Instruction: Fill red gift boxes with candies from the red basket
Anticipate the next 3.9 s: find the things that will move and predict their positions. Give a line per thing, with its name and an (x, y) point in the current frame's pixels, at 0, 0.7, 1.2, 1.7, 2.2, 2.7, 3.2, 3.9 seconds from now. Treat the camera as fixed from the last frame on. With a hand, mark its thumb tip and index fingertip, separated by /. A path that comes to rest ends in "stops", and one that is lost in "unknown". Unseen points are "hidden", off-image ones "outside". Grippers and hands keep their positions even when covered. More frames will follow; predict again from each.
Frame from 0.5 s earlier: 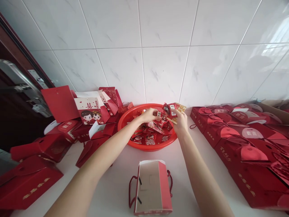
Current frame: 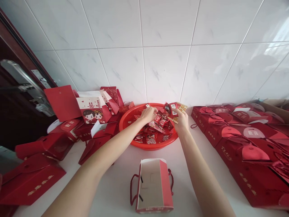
bunch of red and gold candy packets: (174, 110) (175, 109) (167, 112) (172, 122) (177, 121) (176, 120) (178, 120) (176, 122)
small dark red wrapped candy: hidden (158, 109) (149, 111) (150, 121) (150, 122) (148, 124) (149, 123) (147, 123)
left hand: (154, 114)/(156, 112) (156, 110)/(160, 110) (145, 113)/(149, 112) (155, 128)/(154, 112) (151, 127)/(151, 111) (155, 134)/(153, 117) (153, 132)/(153, 114) (149, 132)/(149, 113)

